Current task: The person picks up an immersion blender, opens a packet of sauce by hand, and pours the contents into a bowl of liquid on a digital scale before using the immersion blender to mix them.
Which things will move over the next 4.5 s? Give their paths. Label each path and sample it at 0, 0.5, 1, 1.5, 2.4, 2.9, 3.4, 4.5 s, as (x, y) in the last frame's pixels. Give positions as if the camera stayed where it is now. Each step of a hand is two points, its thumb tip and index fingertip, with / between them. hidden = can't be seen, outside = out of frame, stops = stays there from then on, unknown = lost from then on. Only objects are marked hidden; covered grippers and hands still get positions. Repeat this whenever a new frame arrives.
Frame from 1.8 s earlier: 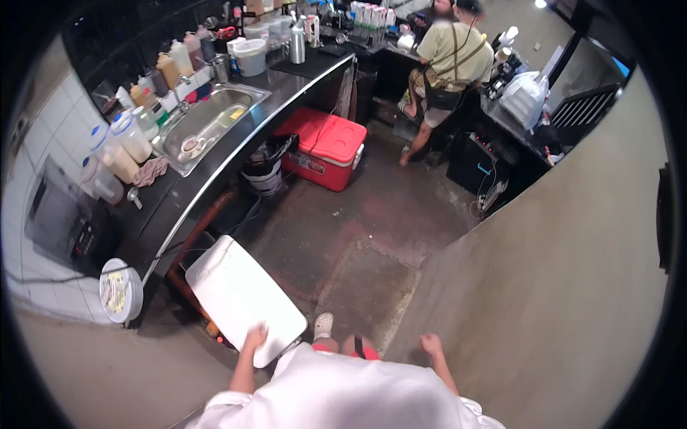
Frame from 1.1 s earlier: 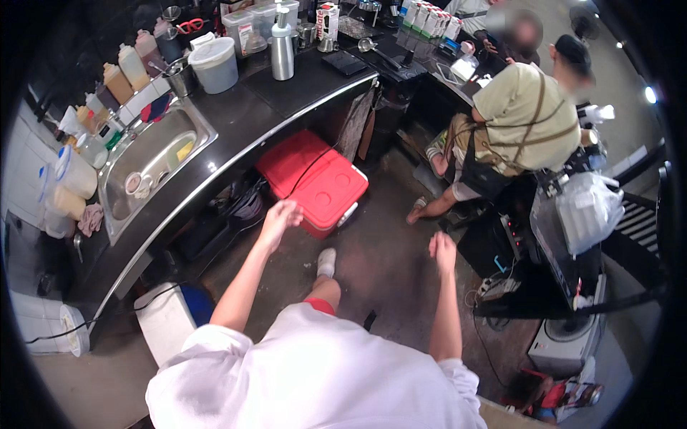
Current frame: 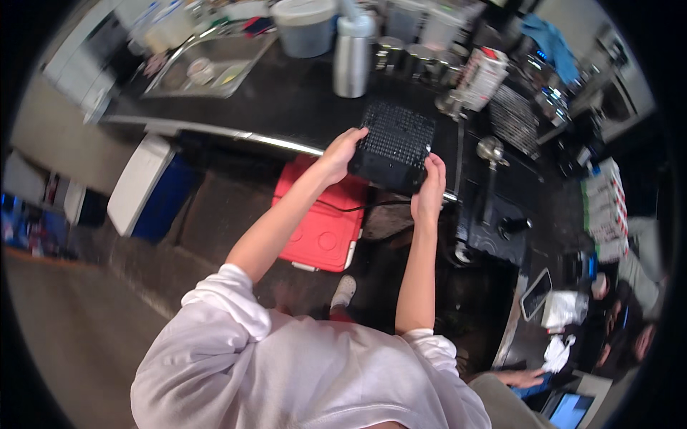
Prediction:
black digital scale: (392, 148) (129, 285) (83, 320) (56, 279) (31, 237) (36, 257) (43, 260) (43, 258)
left hand: (359, 131)/(367, 136) (141, 322)/(129, 293) (91, 336)/(91, 329) (59, 290)/(61, 288) (33, 241)/(33, 244) (38, 259)/(39, 264) (43, 258)/(47, 265) (43, 261)/(47, 265)
right hand: (423, 159)/(421, 153) (141, 261)/(136, 254) (145, 246)/(149, 249) (65, 214)/(69, 215) (53, 187)/(55, 188) (50, 209)/(52, 211) (36, 255)/(38, 258) (34, 261)/(36, 266)

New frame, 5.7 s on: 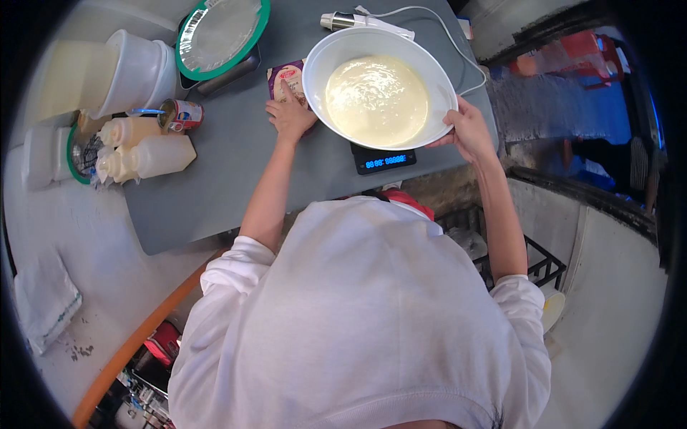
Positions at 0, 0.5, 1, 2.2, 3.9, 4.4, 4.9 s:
white plastic mixing bowl: (379, 89) (375, 97) (373, 104) (376, 115) stops
purple Korean-style marinade pouch: (287, 86) (284, 98) (274, 144) (289, 183) (423, 283) (424, 290) (408, 306)
left hand: (322, 104)/(280, 83) (308, 121)/(266, 102) (304, 162)/(262, 157) (327, 192)/(276, 196) (404, 242)/(402, 237) (406, 249)/(407, 250) (383, 265)/(387, 265)
right hand: (446, 118)/(435, 95) (439, 101)/(421, 85) (443, 103)/(423, 85) (447, 77)/(443, 65) (425, 243)/(422, 232) (418, 252)/(416, 247) (405, 273)/(404, 276)

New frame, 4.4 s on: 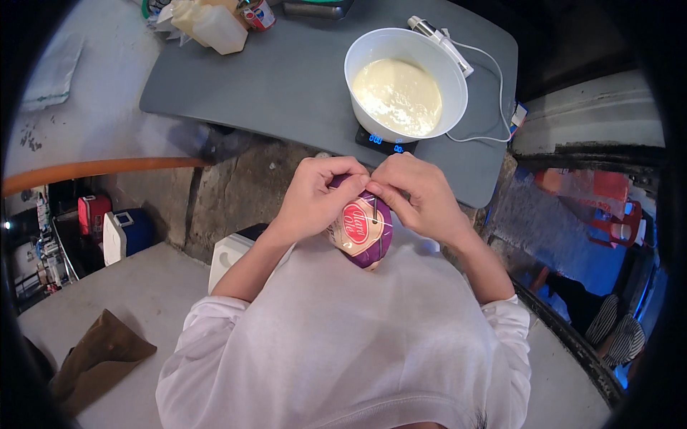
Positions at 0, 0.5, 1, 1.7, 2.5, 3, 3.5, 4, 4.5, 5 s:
purple Korean-style marinade pouch: (360, 226) (329, 227) (327, 220) (345, 246) (279, 184) (287, 132) (448, 30) (463, 37) (473, 32) (470, 34)
left hand: (364, 180)/(364, 187) (333, 184)/(337, 189) (330, 182)/(333, 187) (352, 180)/(371, 192) (229, 158)/(247, 141) (238, 130)/(242, 109) outside outside (478, 9)/outside (494, 72)/(481, 47)
right hand: (375, 190)/(375, 185) (350, 204)/(348, 200) (347, 193)/(354, 189) (369, 195)/(380, 195) (646, 286)/(641, 260) (558, 68)/(567, 69) (425, 143)/(420, 62) (425, 159)/(426, 79) (431, 154)/(435, 69) (434, 150)/(435, 77)

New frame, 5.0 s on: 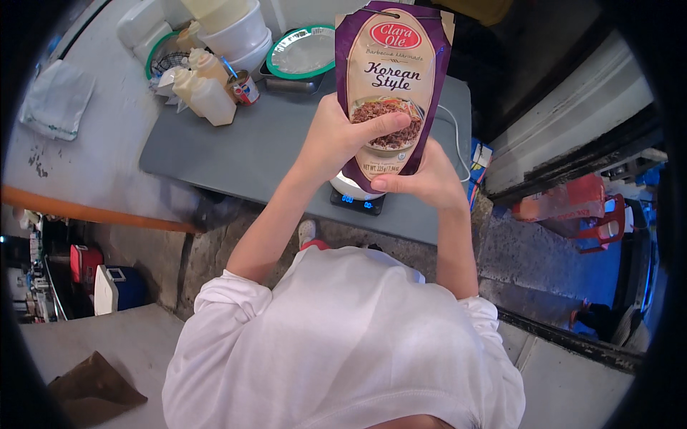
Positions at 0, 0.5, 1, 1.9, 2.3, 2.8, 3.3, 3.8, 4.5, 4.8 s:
purple Korean-style marinade pouch: (390, 97) (394, 94) (394, 100) (392, 109) (423, 120) (426, 152) (418, 149) stops
right hand: (374, 188)/(374, 135) (378, 182)/(376, 132) (376, 182)/(376, 137) (381, 182)/(381, 139) (410, 170)/(410, 142) (433, 179)/(435, 165) (427, 162)/(430, 159) (424, 155)/(429, 153) stops

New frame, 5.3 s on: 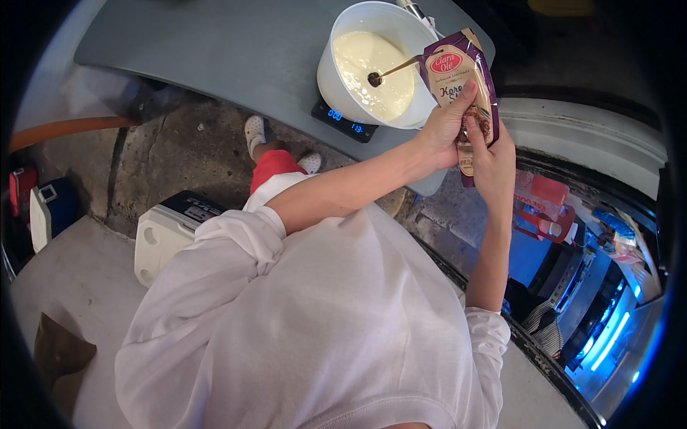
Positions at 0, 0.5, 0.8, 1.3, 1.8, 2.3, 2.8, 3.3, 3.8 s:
right hand: (471, 117)/(474, 109) (473, 118)/(475, 109) (473, 115)/(474, 106) (472, 116)/(475, 107) (470, 121)/(471, 109) (467, 124)/(467, 117) (466, 122)/(466, 115) (468, 129)/(466, 122) (466, 134)/(465, 127)

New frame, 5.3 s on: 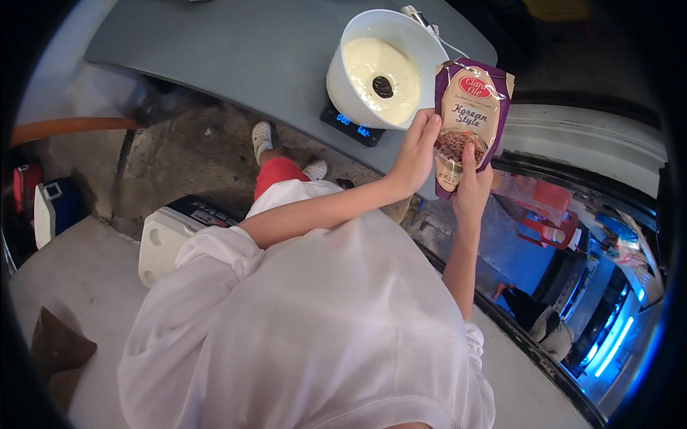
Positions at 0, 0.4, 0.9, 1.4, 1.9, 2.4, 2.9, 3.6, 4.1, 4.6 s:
purple Korean-style marinade pouch: (468, 125) (440, 133) (413, 127) (402, 122) (344, 82) (331, 60) (335, 49) (333, 41) stops
left hand: (436, 116)/(442, 118) (409, 119)/(409, 122) (385, 102)/(385, 109) (373, 88)/(370, 94) (333, 57)/(325, 66) (328, 55)/(322, 58) (329, 46)/(334, 53) (331, 39)/(334, 47) (342, 41)/(337, 50) (339, 40)/(331, 47)
right hand: (469, 145)/(462, 136) (448, 157)/(431, 151) (426, 150)/(405, 159) (402, 150)/(392, 148) (351, 101)/(344, 99) (347, 83)/(328, 83) (351, 66)/(332, 60) (350, 55)/(326, 50) (356, 58)/(333, 52) (357, 56)/(332, 53)

